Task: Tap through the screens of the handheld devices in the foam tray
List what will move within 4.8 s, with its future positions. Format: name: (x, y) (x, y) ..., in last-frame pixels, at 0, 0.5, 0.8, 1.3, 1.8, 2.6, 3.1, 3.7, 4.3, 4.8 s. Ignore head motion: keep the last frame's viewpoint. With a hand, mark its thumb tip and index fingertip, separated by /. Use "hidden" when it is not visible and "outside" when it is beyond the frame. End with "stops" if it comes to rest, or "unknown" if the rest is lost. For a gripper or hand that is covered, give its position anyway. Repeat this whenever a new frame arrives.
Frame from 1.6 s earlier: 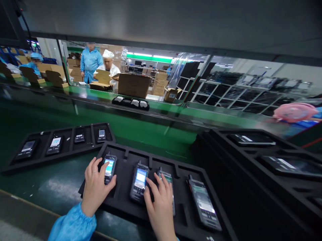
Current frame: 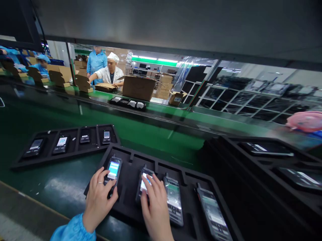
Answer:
left hand: (113, 185)/(116, 183) (113, 184)/(116, 182) (114, 185)/(115, 179) (113, 185)/(111, 177) (112, 184)/(109, 176) (114, 182)/(109, 171) (177, 229)/(183, 223) (178, 229)/(180, 219) (177, 228)/(180, 219) (172, 224)/(181, 219)
right hand: (146, 191)/(142, 177) (129, 173)/(122, 163) (128, 174)/(119, 164) (130, 172)/(121, 165) (126, 174)/(115, 170) (243, 233)/(236, 224) outside outside/(223, 240) outside outside

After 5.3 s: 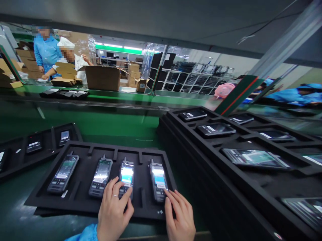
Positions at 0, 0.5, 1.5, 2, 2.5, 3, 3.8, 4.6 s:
left hand: (126, 195)/(133, 188) (130, 186)/(128, 168) (132, 184)/(131, 172) (132, 184)/(128, 169) (127, 181)/(127, 172) (119, 195)/(127, 192) (126, 197)/(132, 188) (126, 195)/(132, 188)
right hand: (167, 200)/(165, 191) (165, 186)/(167, 174) (167, 184)/(165, 172) (170, 187)/(165, 176) (167, 186)/(162, 179) (168, 187)/(162, 179) (139, 180)/(132, 169) (140, 179)/(131, 170)

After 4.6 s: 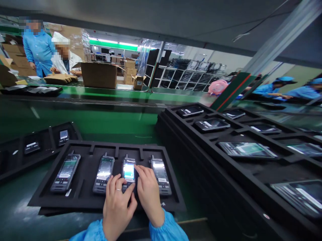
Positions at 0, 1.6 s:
right hand: (143, 175)/(134, 166) (143, 179)/(133, 175)

